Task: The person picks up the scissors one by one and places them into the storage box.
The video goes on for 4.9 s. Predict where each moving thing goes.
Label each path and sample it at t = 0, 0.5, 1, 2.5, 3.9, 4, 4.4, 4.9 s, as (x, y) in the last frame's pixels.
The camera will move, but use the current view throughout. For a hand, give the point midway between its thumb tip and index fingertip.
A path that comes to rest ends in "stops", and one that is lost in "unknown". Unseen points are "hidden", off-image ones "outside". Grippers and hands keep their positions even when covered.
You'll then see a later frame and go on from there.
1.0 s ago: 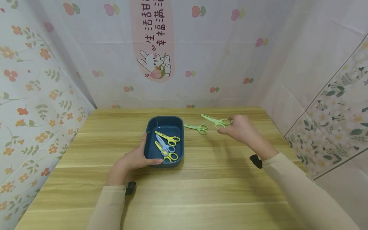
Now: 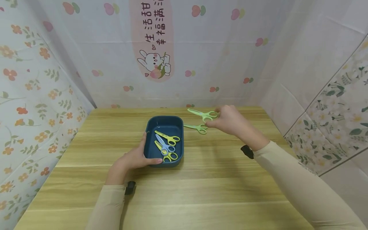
light green scissors: (204, 115) (198, 114) (185, 119) (159, 139) (155, 151) stops
right hand: (212, 123) (207, 122) (194, 126) (163, 151) (183, 119) (184, 116) (194, 114) (201, 122)

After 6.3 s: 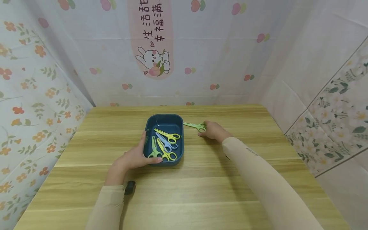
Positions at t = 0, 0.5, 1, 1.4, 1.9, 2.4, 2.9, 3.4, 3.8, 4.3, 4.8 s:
light green scissors: (196, 126) (196, 126) (198, 126) (200, 126) (200, 126) (200, 126) (201, 118) (200, 107) (197, 110) (183, 114) hidden
right hand: (204, 128) (204, 130) (204, 136) (204, 136) (205, 135) (205, 136) (207, 117) (208, 106) (204, 110) (189, 113) (178, 117)

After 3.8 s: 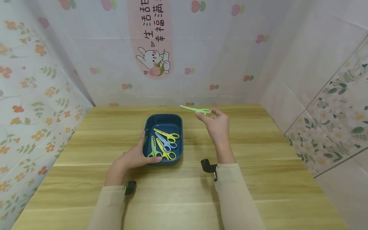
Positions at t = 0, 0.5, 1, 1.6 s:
light green scissors: (197, 110) (183, 114) hidden hidden
right hand: (204, 110) (188, 113) (178, 117) (167, 131)

